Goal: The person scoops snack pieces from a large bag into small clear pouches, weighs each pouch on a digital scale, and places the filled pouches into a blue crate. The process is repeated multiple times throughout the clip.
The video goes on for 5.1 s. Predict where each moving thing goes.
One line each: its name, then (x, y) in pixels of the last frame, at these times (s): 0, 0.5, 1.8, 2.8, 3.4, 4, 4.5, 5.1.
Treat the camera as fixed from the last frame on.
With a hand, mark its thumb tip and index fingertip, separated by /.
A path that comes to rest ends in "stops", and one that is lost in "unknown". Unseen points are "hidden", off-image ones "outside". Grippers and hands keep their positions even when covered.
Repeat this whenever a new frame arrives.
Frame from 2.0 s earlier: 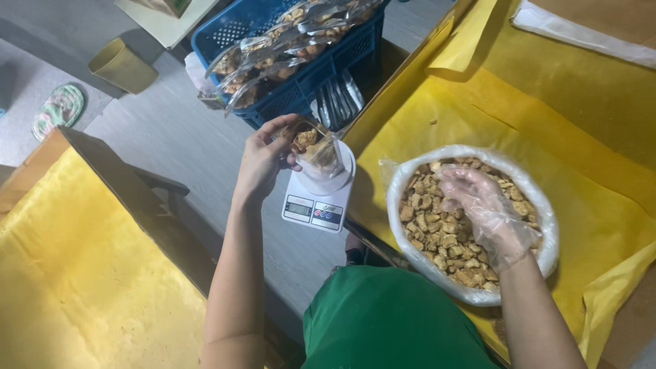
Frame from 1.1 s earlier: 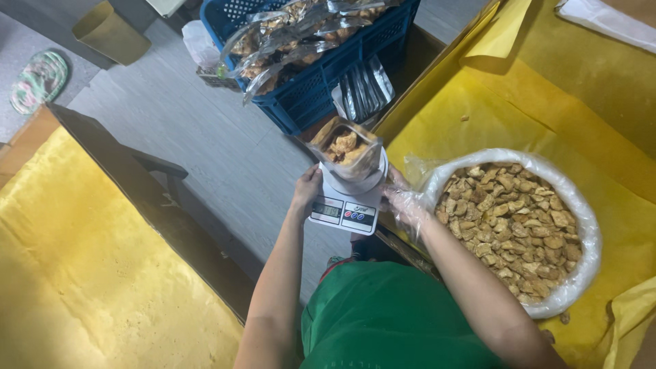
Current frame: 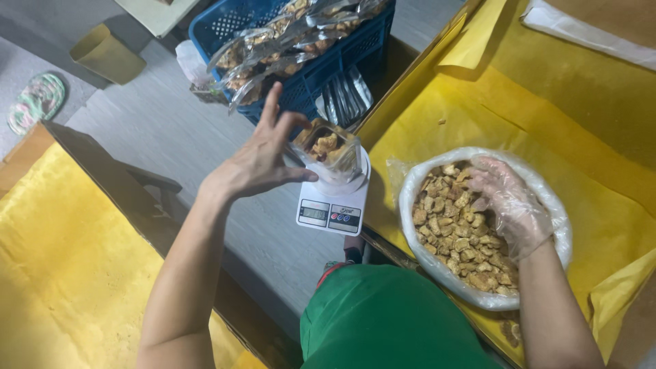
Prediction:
clear foil-backed pouch: (330, 152) (404, 99) (634, 110) (522, 199) (516, 200) (527, 211) (573, 195) (644, 157)
left hand: (311, 179)/(303, 122) (389, 62)/(373, 65) (654, 156)/(622, 52) (515, 205)/(496, 146) (538, 223)/(519, 146) (554, 169)/(544, 169) (575, 168)/(603, 148) (630, 191)/(617, 108)
right hand: (472, 178)/(471, 161) (504, 199)/(489, 176) (617, 202)/(592, 171) (559, 219)/(569, 197) (539, 219)/(556, 194) (582, 223)/(581, 209) (653, 228)/(643, 191) outside/(613, 177)

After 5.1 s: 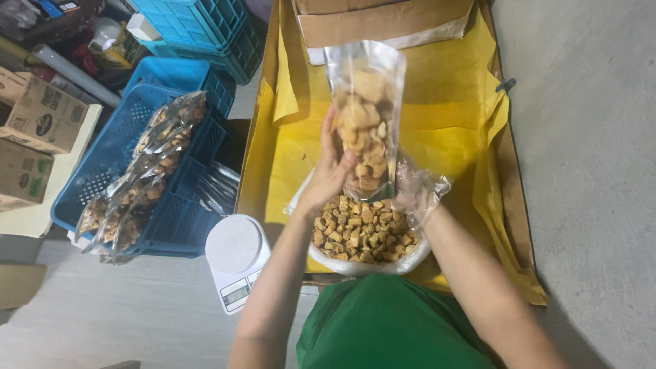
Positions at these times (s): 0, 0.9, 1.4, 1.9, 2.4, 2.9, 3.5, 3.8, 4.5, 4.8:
clear foil-backed pouch: (366, 123) (379, 115) (365, 133) (360, 183) (336, 177) (320, 182) (343, 185) (354, 186) (245, 195) (194, 236)
few golden snack pieces: hidden hidden hidden hidden hidden (387, 223) (376, 202) (358, 167) hidden hidden
left hand: (360, 150)/(329, 105) (384, 153)/(336, 98) (386, 153)/(324, 104) (342, 158)/(347, 156) (312, 177)/(324, 155) (298, 181)/(307, 157) (326, 182)/(336, 159) (349, 180)/(357, 162) (219, 204)/(231, 180) (172, 236)/(178, 218)
right hand: (386, 147)/(362, 144) (393, 138)/(367, 144) (402, 135)/(382, 136) (384, 176)/(383, 168) (400, 175)/(393, 179) (380, 227)/(367, 209) (371, 206)/(366, 197) (362, 171)/(355, 150) (342, 167)/(334, 156) (307, 191)/(302, 185)

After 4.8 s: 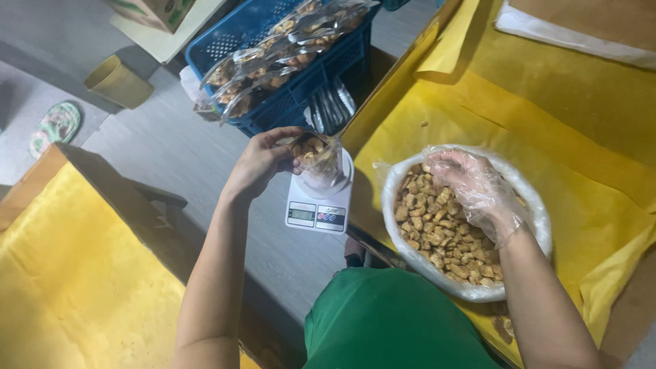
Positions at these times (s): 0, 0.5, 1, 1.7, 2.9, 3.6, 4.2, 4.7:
clear foil-backed pouch: (319, 160) (298, 160) (310, 159) (487, 237) (542, 276) (512, 271) (482, 256) (458, 245)
left hand: (296, 148)/(306, 132) (253, 129)/(257, 130) (302, 179)/(292, 155) (493, 178)/(480, 180) (575, 256)/(540, 221) (528, 219)/(506, 213) (533, 206)/(526, 202) (447, 190)/(436, 181)
right hand: (439, 172)/(433, 162) (420, 170)/(417, 160) (430, 172)/(427, 163) (527, 209)/(510, 179) (599, 251)/(578, 210) (586, 248)/(567, 213) (565, 226)/(561, 208) (505, 198)/(500, 186)

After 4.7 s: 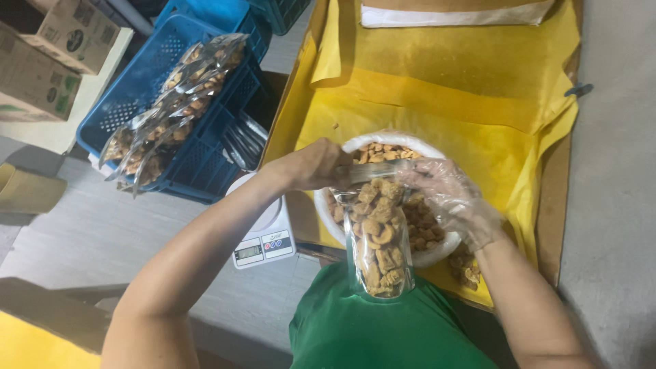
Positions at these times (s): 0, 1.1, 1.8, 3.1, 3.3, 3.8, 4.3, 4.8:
clear foil-backed pouch: (379, 231) (370, 241) (359, 250) (125, 104) (140, 115) (131, 120) stops
clear foil-backed pouch: hidden hidden hidden hidden hidden hidden (241, 157) (221, 145)
left hand: (355, 185)/(345, 179) (320, 193)/(314, 190) (328, 209)/(320, 207) (106, 111)/(100, 86) (126, 124)/(120, 101) (158, 148)/(170, 151) (242, 160)/(243, 162) (216, 141)/(219, 140)
right hand: (399, 176)/(395, 166) (388, 183)/(380, 177) (351, 201)/(346, 190) (118, 86)/(104, 81) (146, 101)/(132, 97) (178, 93)/(166, 81) (241, 141)/(236, 132) (262, 140)/(259, 131)

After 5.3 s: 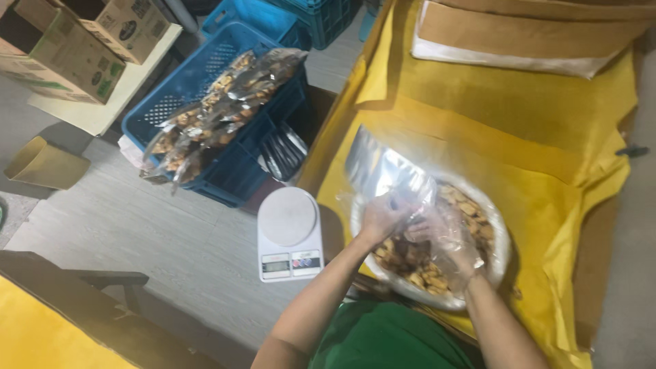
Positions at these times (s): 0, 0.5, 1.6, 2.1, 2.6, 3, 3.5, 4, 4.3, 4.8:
clear foil-backed pouch: (387, 174) (449, 191) (459, 201) (482, 206) (473, 210) (475, 213) (474, 213) (468, 216) (487, 222) (469, 174)
left hand: (410, 211)/(403, 208) (461, 226)/(464, 225) (392, 176)/(385, 157) (381, 169)/(381, 157) (391, 175)/(400, 171) (412, 189)/(414, 168) (424, 196)/(419, 171) (412, 183)/(408, 183) (413, 182)/(421, 189) (436, 189)/(460, 177)
right hand: (417, 202)/(411, 205) (473, 221)/(471, 225) (508, 219)/(501, 203) (541, 231)/(531, 223) (534, 235)/(530, 221) (525, 236)/(524, 222) (531, 239)/(523, 218) (532, 240)/(520, 224) (564, 238)/(551, 226) (474, 196)/(467, 187)

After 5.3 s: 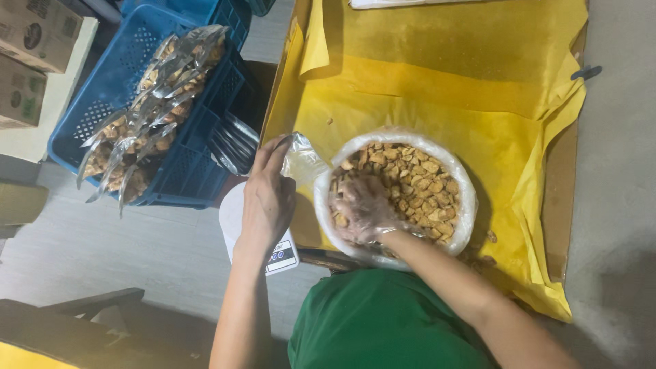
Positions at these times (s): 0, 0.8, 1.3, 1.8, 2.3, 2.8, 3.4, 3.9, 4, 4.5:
clear foil-backed pouch: (304, 161) (299, 178) (317, 182) (388, 199) (420, 202) (420, 198) (399, 203) (366, 218) (362, 209) (359, 203)
handful of golden snack pieces: hidden hidden (381, 202) (428, 180) (446, 177) (475, 154) (400, 203) (361, 216) (357, 208) (354, 202)
left hand: (281, 184)/(289, 140) (278, 201)/(284, 157) (295, 207)/(306, 162) (382, 219)/(384, 173) (422, 218)/(410, 172) (428, 218)/(412, 174) (405, 224)/(397, 179) (355, 237)/(363, 195) (350, 230)/(358, 190) (346, 225)/(351, 186)
right hand: (348, 237)/(338, 202) (365, 222)/(363, 186) (383, 209)/(373, 199) (439, 168)/(439, 143) (473, 169)/(482, 138) (490, 161)/(474, 140) (431, 197)/(411, 172) (368, 168)/(373, 134) (366, 172)/(375, 138) (362, 190)/(371, 153)

